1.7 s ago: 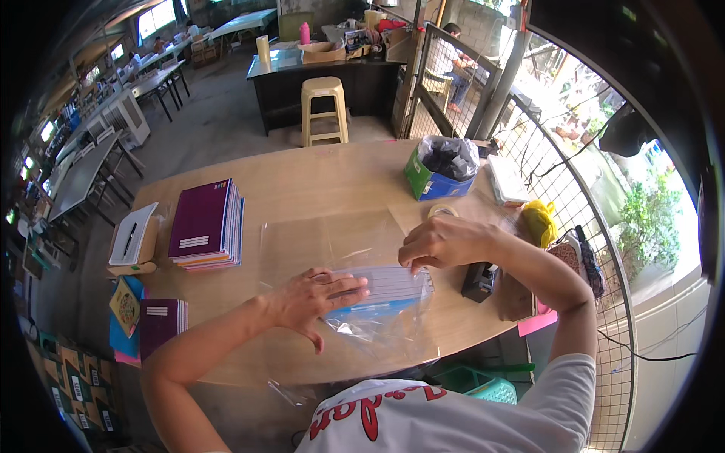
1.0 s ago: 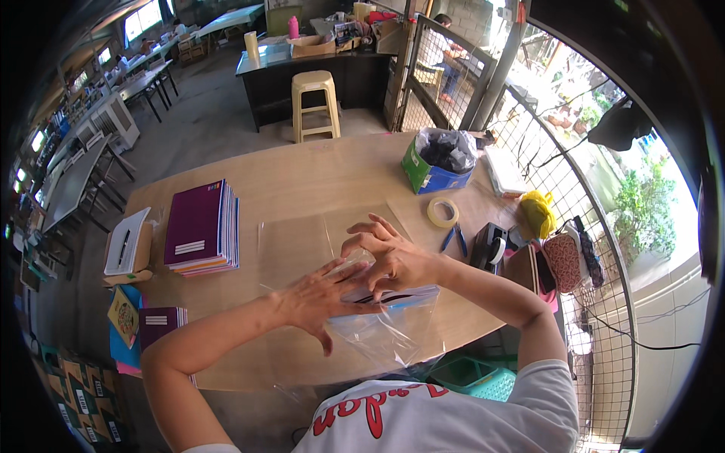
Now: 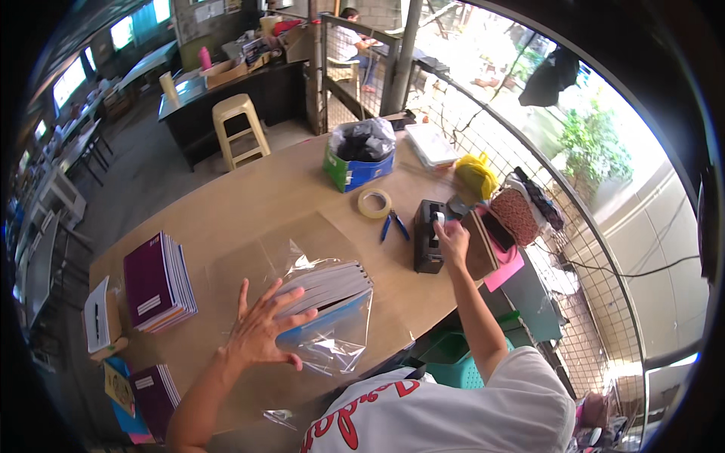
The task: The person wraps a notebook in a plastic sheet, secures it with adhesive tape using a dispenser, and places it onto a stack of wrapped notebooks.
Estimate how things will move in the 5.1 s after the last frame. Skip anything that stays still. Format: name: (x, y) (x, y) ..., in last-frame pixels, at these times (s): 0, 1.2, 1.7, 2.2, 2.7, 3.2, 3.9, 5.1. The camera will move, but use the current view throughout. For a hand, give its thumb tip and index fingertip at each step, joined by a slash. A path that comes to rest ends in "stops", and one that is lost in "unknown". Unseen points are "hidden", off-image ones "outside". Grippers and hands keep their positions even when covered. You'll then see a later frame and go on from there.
clear plastic sheet: (328, 317) (314, 327) (305, 328) (309, 311) (314, 297) (315, 288) (312, 282) (318, 277)
left hand: (304, 372)/(309, 317) (314, 364)/(325, 323) (279, 253)/(250, 217) (295, 329)/(254, 287) (299, 321)/(289, 315) (302, 301)/(291, 297) (292, 302)/(279, 298) (284, 285)/(285, 278)
right hand: (425, 226)/(432, 227) (316, 296)/(299, 222) (377, 313)/(370, 273) (350, 295)/(344, 266) (354, 299)/(351, 270) (334, 293)/(335, 276) (343, 276)/(345, 266) (336, 256)/(326, 241)

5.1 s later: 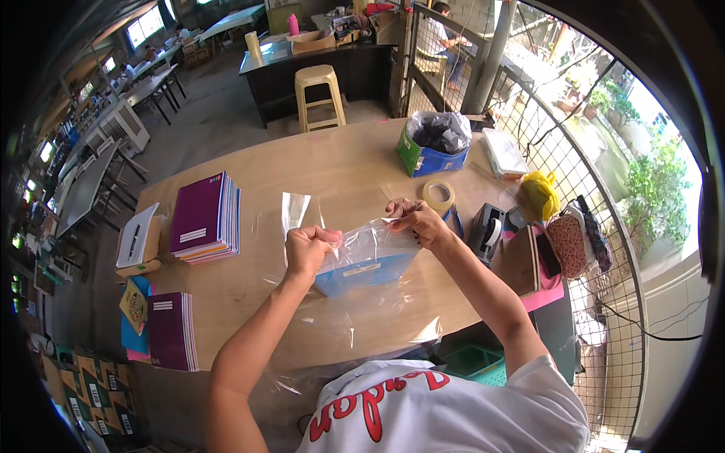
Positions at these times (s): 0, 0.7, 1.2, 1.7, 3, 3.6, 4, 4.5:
bundle of spiral notebooks with purple and blue covers: (366, 263) (365, 258) (358, 259) (367, 253) (374, 254) (362, 321) (249, 320) (164, 329)
clear plastic sheet: (367, 247) (361, 250) (358, 254) (372, 248) (377, 248) (362, 321) (248, 318) (163, 328)
left hand: (331, 246)/(335, 239) (328, 247)/(331, 246) (328, 288)/(338, 258) (348, 268)/(349, 232) (368, 265)/(358, 229) (332, 327)/(326, 326) (219, 342)/(202, 326) (139, 329)/(134, 322)
right hand: (390, 231)/(384, 214) (368, 268)/(364, 263) (373, 283)/(369, 280) (403, 278)/(395, 265) (376, 270)/(384, 282) (403, 315)/(392, 303) (401, 300)/(402, 276) (408, 313)/(402, 281)

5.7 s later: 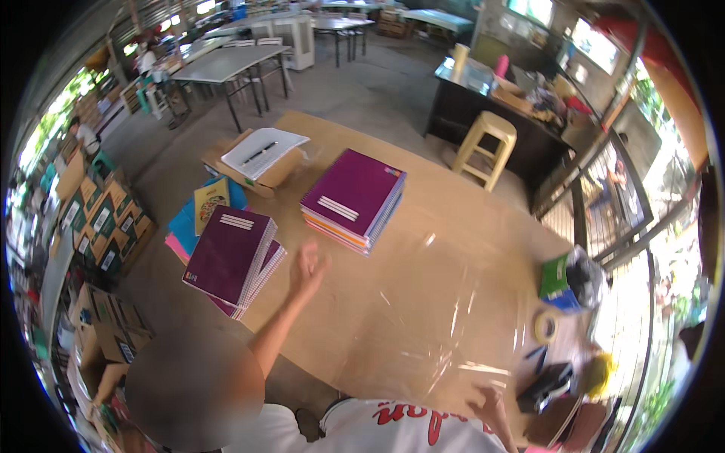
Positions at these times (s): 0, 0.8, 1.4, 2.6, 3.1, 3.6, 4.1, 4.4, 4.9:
bundle of spiral notebooks with light blue cover: (339, 230) (348, 232) (378, 255) (489, 359) (481, 354) (472, 355) (458, 353) (472, 352) (468, 364)
purple spiral notebook: (352, 193) (356, 193) (373, 215) (339, 218) stops
left hand: (331, 267)/(320, 246) (335, 197)/(322, 198) (349, 225)/(343, 238) (455, 373)/(458, 325) (453, 376)/(457, 309) (439, 375)/(437, 326) (431, 374)/(430, 332) (433, 374)/(431, 331) (440, 380)/(435, 373)
right hand: (464, 403)/(473, 379) (372, 214)/(370, 220) (402, 231)/(397, 233) (549, 370)/(528, 344) (492, 381)/(523, 340) (480, 379)/(504, 347) (478, 404)/(520, 333) (501, 388)/(535, 343) (484, 323)/(489, 322)

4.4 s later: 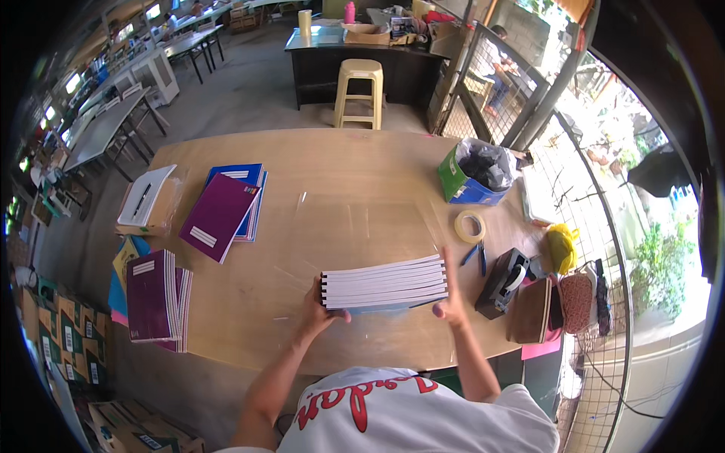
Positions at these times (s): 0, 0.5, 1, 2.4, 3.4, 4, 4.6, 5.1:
bundle of spiral notebooks with light blue cover: (383, 284) (384, 298) (359, 302) stops
clear plastic sheet: (362, 249) (362, 249) (362, 249) (354, 311) (360, 305) (365, 283) stops
left hand: (357, 321)/(334, 280) (362, 324)/(363, 319) (344, 328)/(351, 329) (285, 383)/(286, 388) (337, 369)/(331, 365) (347, 376)/(370, 353) (286, 309)/(279, 306) (369, 338)/(376, 312)
right hand: (430, 310)/(451, 250) (378, 250)/(395, 247) (334, 270)/(356, 261) (334, 415)/(315, 381) (381, 395)/(376, 363) (438, 281)/(441, 282) (431, 276)/(434, 276) (426, 269)/(430, 268)

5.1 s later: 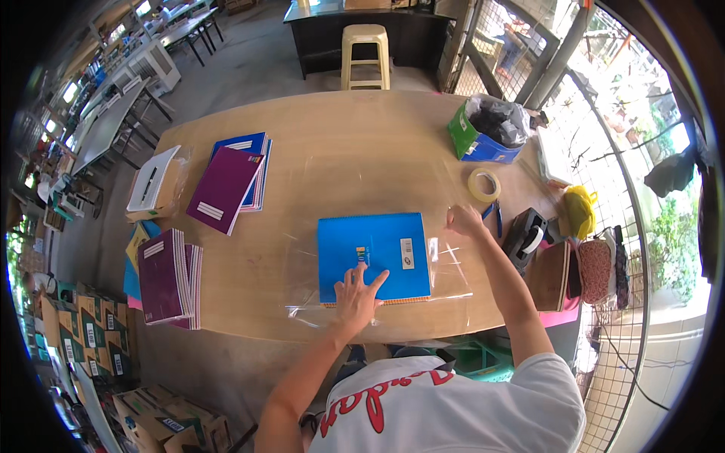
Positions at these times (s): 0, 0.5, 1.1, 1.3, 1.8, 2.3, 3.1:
clear plastic sheet: (374, 243) (368, 241) (368, 236) (360, 239) (363, 242) (375, 239) (356, 240)
left hand: (380, 302)/(386, 275) (390, 309)/(387, 277) (386, 290)/(379, 266) (381, 284)/(373, 261) (375, 252)/(356, 246) (365, 229)/(367, 240) (379, 234)/(366, 243)
right hand: (438, 229)/(443, 228) (352, 209)/(371, 219) (376, 175)/(375, 171) (372, 177)/(364, 169) (396, 181)/(392, 180) (460, 239)/(458, 236) (409, 255)/(401, 250)

